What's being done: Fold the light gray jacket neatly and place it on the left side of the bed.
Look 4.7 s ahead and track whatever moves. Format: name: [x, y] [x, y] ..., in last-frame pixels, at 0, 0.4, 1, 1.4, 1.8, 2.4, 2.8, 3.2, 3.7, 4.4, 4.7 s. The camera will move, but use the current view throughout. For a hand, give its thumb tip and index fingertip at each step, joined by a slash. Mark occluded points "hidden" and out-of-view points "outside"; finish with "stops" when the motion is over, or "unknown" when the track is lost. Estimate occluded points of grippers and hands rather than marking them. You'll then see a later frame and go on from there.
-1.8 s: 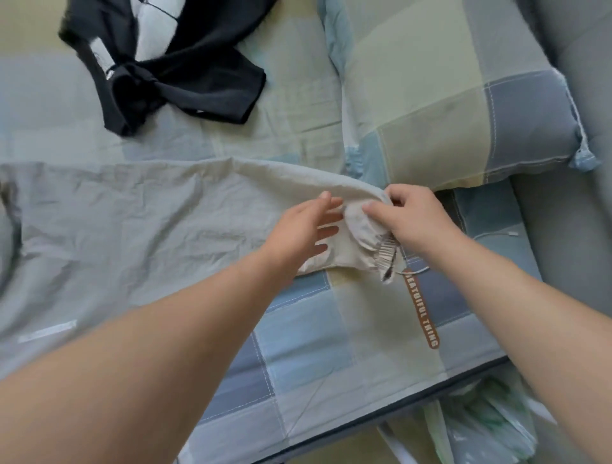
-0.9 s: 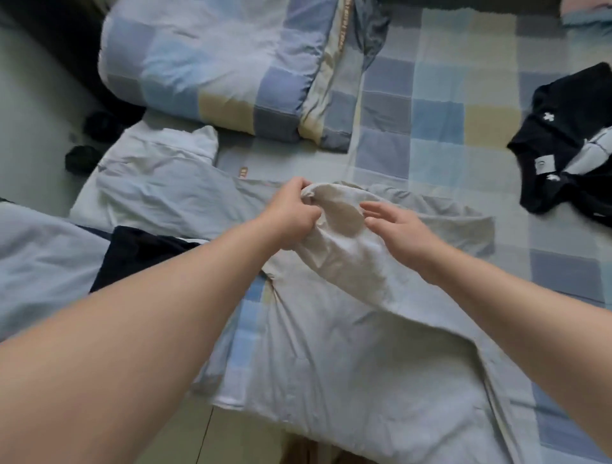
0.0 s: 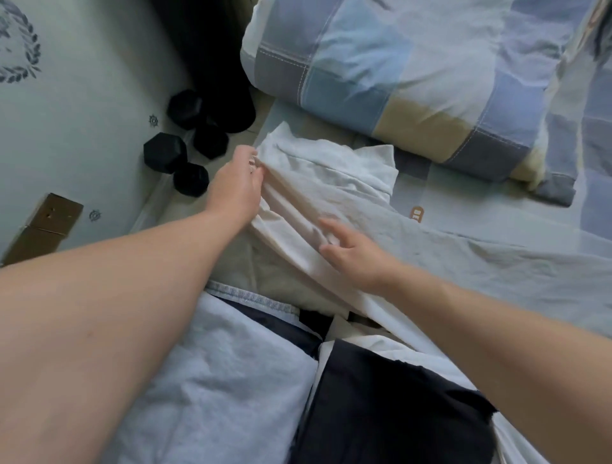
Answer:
light gray jacket: [449, 273] [525, 315] [579, 407] [578, 461] outside outside outside [602, 462] outside [482, 283] [450, 268]
left hand: [258, 166]/[252, 151] [320, 199]/[312, 159] outside outside outside outside outside outside [584, 419]/[568, 388] [298, 212]/[250, 185] [282, 204]/[256, 198]
right hand: [322, 242]/[318, 216] [387, 263]/[379, 234] outside outside outside outside outside outside outside [358, 240]/[350, 218] [333, 227]/[330, 214]

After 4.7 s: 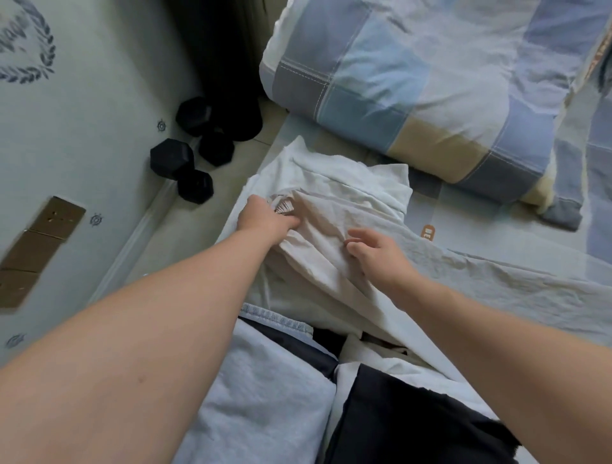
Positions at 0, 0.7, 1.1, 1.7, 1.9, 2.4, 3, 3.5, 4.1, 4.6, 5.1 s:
light gray jacket: [469, 292] outside outside outside outside [573, 441] outside outside outside outside outside
left hand: [298, 219]/[271, 212] outside outside outside/[594, 345] [601, 371]/[586, 329] [575, 387]/[563, 346] outside outside outside outside outside
right hand: [350, 245]/[346, 231] outside outside outside outside [584, 389]/[592, 357] outside outside outside outside outside

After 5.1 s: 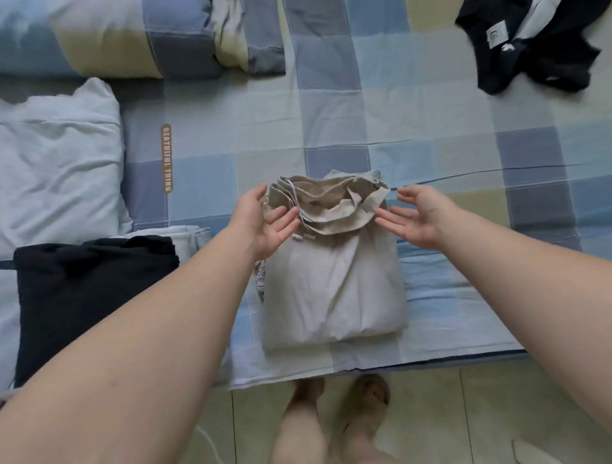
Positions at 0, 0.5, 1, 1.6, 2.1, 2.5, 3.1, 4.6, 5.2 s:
light gray jacket: [330, 263] [331, 254] [334, 254] [329, 270] [338, 264] [332, 231] [332, 231] [16, 401] [38, 386]
left hand: [272, 188]/[282, 197] [315, 238]/[310, 220] [302, 272]/[280, 246] [294, 339]/[282, 337] [265, 290]/[271, 284] [317, 238]/[304, 215] [304, 237]/[269, 210] outside [84, 383]/[44, 370]
right hand: [393, 195]/[389, 197] [363, 219]/[356, 189] [383, 265]/[392, 236] [376, 324]/[382, 320] [409, 265]/[412, 269] [354, 226]/[366, 202] [364, 224]/[395, 195] [46, 271]/[44, 241] [76, 342]/[49, 304]

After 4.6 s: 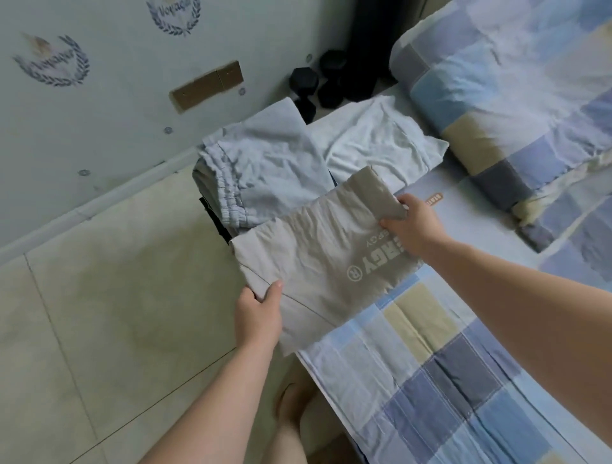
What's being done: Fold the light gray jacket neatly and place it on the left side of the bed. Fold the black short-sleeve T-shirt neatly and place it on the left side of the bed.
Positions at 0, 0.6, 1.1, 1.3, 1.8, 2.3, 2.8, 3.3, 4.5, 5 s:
light gray jacket: [330, 256] [324, 261] [310, 245] stops
left hand: [276, 281]/[265, 296] [320, 272]/[308, 241] [548, 243]/[524, 186] outside unknown
right hand: [382, 218]/[391, 204] [335, 250]/[343, 220] outside outside unknown

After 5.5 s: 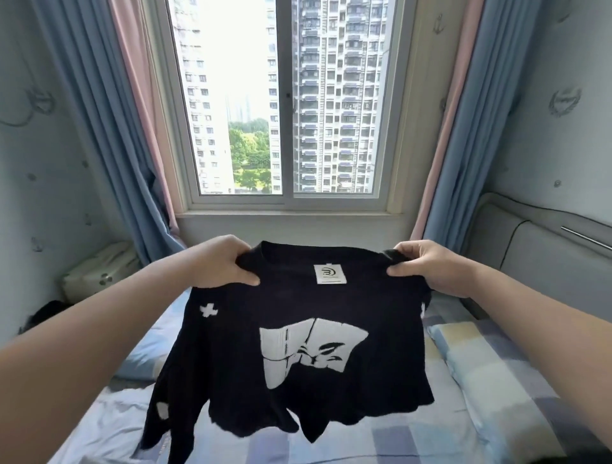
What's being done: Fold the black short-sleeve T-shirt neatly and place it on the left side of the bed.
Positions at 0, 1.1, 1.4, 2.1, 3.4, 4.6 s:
black short-sleeve T-shirt: [311, 344] [307, 422] [306, 443] [310, 447] outside outside
left hand: [259, 281]/[259, 278] [270, 345]/[270, 347] [284, 384]/[279, 368] outside outside [369, 454]/[360, 431]
right hand: [386, 275]/[389, 269] [346, 354]/[343, 353] [324, 387]/[329, 368] outside outside [382, 415]/[383, 412]

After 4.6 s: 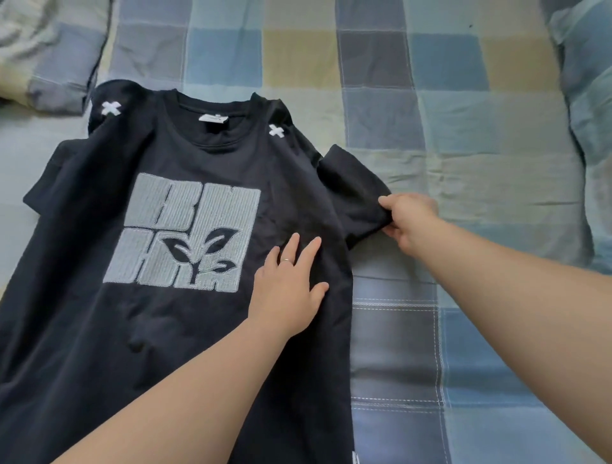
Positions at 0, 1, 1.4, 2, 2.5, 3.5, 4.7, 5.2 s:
black short-sleeve T-shirt: [186, 282] [207, 274] [172, 312] [163, 329] [133, 324] [112, 270] [183, 274] [200, 269]
left hand: [325, 278]/[314, 233] [91, 422]/[78, 370] outside outside outside outside [354, 249]/[359, 210] [376, 230]/[384, 211]
right hand: [376, 202]/[381, 198] outside outside outside [156, 430]/[162, 441] [81, 218]/[111, 192] [396, 206]/[430, 210] [422, 209]/[420, 203]

